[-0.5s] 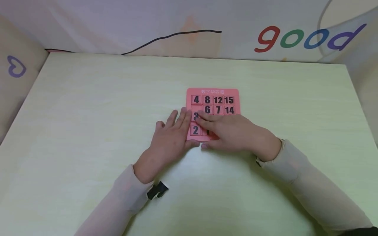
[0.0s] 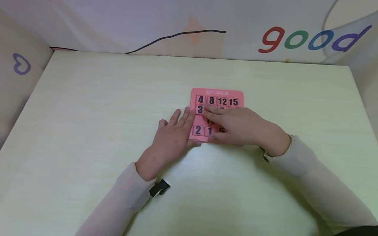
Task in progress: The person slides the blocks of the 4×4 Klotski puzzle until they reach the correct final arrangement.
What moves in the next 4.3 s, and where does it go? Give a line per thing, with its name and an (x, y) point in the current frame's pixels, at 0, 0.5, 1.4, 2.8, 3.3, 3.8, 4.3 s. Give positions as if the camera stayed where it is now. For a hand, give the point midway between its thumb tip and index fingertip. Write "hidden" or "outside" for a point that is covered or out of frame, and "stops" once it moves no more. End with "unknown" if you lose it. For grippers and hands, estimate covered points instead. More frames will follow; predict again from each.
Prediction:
number 9 tile: hidden hidden (234, 132) (234, 132) (234, 132) (233, 132) (222, 131)
number 2 tile: (198, 130) (199, 124) (199, 119) stops
number 5 tile: (221, 131) (221, 131) (221, 131) hidden (211, 131) stops
right hand: (206, 127) (202, 137) (216, 118) (221, 137) (222, 140) (238, 139) (225, 141)

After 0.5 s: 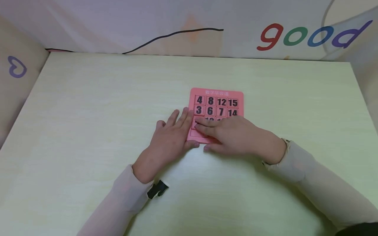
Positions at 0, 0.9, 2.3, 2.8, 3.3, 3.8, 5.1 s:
number 9 tile: hidden (233, 132) (233, 132) (233, 132) (232, 132) (221, 131) (221, 130)
number 5 tile: (221, 132) (221, 132) hidden (210, 131) stops
right hand: (201, 137) (215, 118) (220, 138) (221, 140) (237, 139) (224, 141) (232, 128)

